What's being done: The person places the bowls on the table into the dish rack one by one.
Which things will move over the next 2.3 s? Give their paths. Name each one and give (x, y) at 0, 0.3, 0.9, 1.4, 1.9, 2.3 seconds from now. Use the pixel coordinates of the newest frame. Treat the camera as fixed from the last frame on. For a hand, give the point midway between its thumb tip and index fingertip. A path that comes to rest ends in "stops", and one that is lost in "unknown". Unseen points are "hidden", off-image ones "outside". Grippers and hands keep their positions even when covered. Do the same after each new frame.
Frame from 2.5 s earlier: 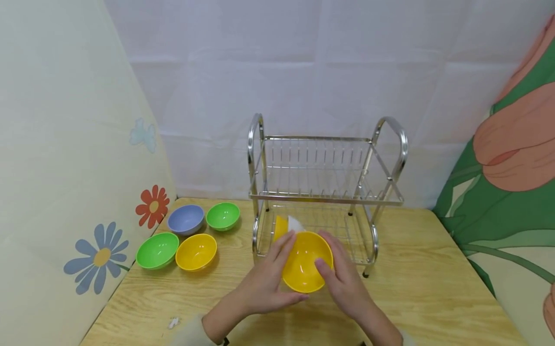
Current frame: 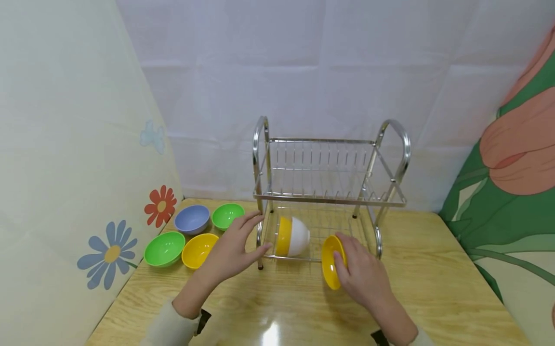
yellow plastic bowl: (334, 262) (338, 258) (339, 252) (337, 246) (334, 242) (328, 240)
left hand: (269, 233) (257, 213) (245, 180) (258, 149) (271, 137) (275, 131)
right hand: (339, 246) (343, 242) (344, 237) (342, 231) (337, 226) (329, 223)

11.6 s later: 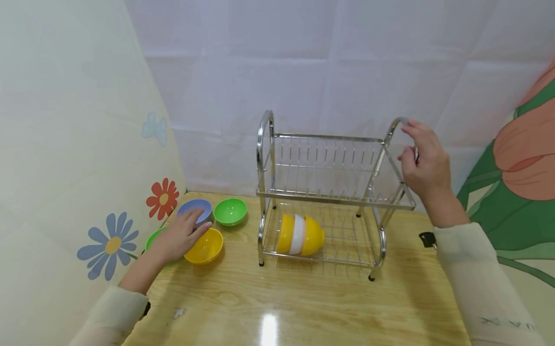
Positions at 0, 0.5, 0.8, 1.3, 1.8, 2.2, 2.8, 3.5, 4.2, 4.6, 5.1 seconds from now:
yellow plastic bowl: (205, 247) (205, 247) (205, 247) (205, 247) (206, 247) (211, 249) stops
left hand: (206, 218) (205, 231) (204, 234) (203, 237) (203, 241) (208, 245) (211, 254) stops

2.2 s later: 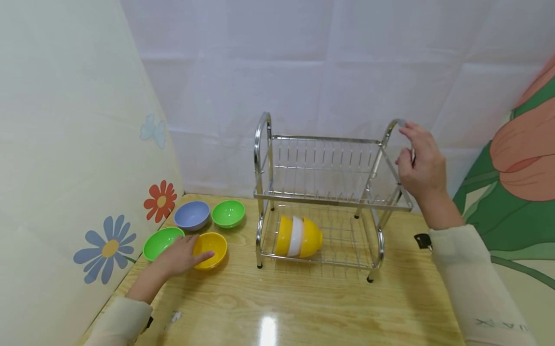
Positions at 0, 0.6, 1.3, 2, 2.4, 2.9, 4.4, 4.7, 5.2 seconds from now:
yellow plastic bowl: (209, 251) (210, 251) (211, 251) (212, 251) (213, 250) (213, 251) (218, 245) (221, 245) (224, 245)
left hand: (206, 247) (209, 256) (211, 255) (212, 255) (212, 254) (213, 254) (217, 248) (219, 248) (222, 248)

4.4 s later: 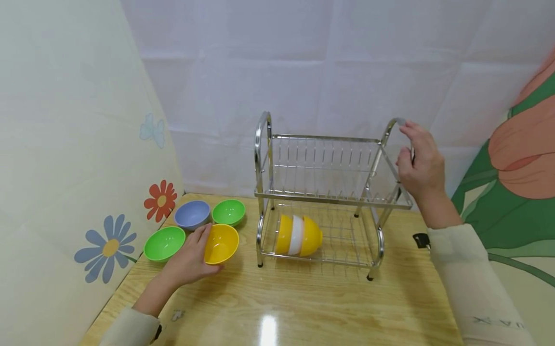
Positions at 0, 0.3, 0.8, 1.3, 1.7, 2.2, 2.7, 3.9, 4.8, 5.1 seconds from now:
yellow plastic bowl: (219, 244) (221, 244) (224, 244) (230, 244) (234, 244) (240, 245) (245, 245) (258, 247) (271, 250) (275, 250)
left hand: (217, 248) (220, 247) (223, 247) (228, 247) (233, 247) (239, 247) (245, 248) (256, 251) (270, 251) (273, 252)

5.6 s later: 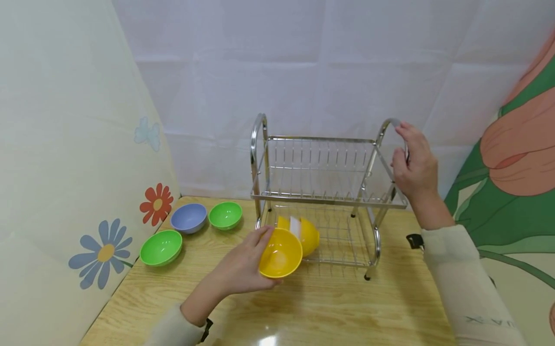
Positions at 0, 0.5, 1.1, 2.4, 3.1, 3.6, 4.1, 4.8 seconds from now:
yellow plastic bowl: (279, 253) (287, 255) (297, 257) (310, 253) (311, 253) (313, 254) (314, 255) (319, 258)
left hand: (278, 256) (287, 259) (297, 260) (311, 257) (313, 257) (313, 257) (319, 258) (321, 263)
right hand: (404, 136) (402, 135) (409, 153) (331, 241) stops

